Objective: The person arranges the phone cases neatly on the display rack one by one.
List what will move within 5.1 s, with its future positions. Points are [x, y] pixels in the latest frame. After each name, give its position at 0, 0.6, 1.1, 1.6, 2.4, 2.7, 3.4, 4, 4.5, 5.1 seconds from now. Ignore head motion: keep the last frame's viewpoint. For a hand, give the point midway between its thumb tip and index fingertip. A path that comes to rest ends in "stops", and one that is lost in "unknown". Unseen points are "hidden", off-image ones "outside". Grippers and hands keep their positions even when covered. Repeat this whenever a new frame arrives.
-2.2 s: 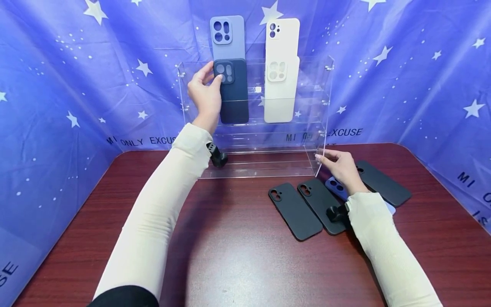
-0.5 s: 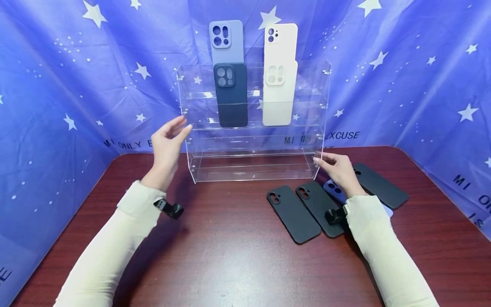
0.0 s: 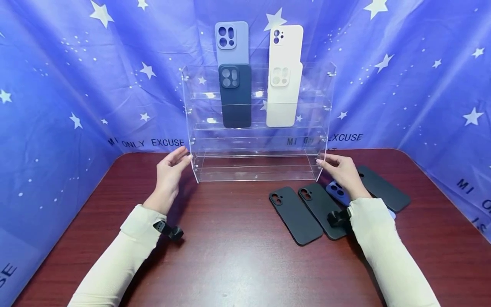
black phone case with square camera cutout: [385, 189] [385, 189] [385, 189] [376, 187] [373, 183] [375, 184] [367, 173] [288, 136] [253, 103] [241, 110]
left hand: [190, 151] [196, 161] stops
right hand: [324, 157] [358, 168] [372, 175] [370, 176] [368, 169] [372, 166] [356, 152] [300, 113] [270, 84] [257, 93]

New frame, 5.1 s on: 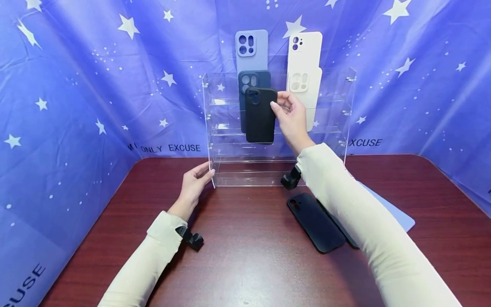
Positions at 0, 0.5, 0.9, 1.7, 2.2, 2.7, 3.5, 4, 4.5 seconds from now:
black phone case with square camera cutout: [261, 115] [252, 130] [251, 135] stops
right hand: [276, 98] [267, 114] [264, 121] [269, 125] [299, 135] [350, 176] [360, 188] stops

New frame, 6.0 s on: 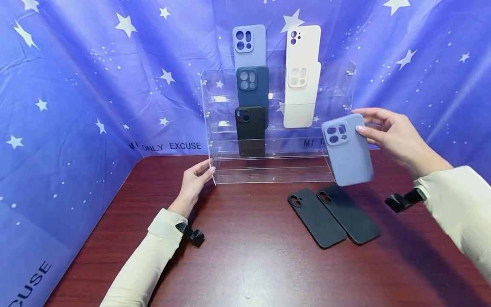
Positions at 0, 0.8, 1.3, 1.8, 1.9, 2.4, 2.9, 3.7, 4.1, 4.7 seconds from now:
light blue phone case: [348, 150] [315, 102] [304, 114] [299, 127] stops
right hand: [359, 119] [335, 75] [322, 94] [316, 109] [316, 110] [314, 112] [323, 118] [339, 184] [339, 189] [335, 193]

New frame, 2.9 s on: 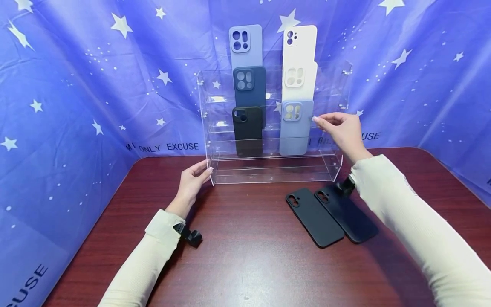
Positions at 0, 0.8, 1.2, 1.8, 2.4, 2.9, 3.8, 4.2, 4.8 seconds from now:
black phone case with oval camera cutout: [346, 214] [346, 214] [346, 214] [345, 213] [345, 214] [348, 209] [292, 152] [275, 141] [257, 147]
right hand: [320, 118] [336, 184] [336, 188] [332, 192] [331, 191] [344, 177] [305, 123] [290, 119] [268, 128]

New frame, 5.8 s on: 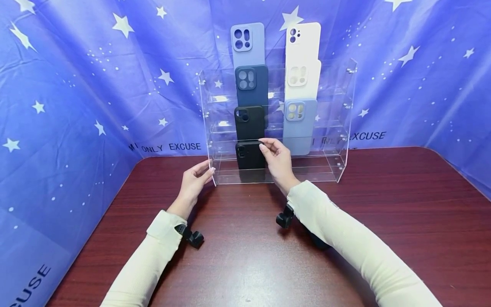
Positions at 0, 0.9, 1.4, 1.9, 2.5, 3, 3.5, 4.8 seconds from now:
black phone case with oval camera cutout: [319, 241] [319, 241] [319, 241] [319, 241] [319, 241] [315, 218] [312, 217] [308, 158]
right hand: [264, 142] [267, 140] [281, 149] [308, 178] [310, 193] [306, 197] [302, 196] [319, 128]

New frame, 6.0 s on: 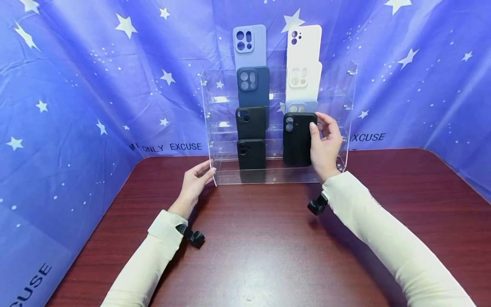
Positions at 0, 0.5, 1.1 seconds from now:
black phone case with oval camera cutout: [300, 139] [296, 142] [297, 153]
right hand: [318, 117] [314, 120] [315, 135]

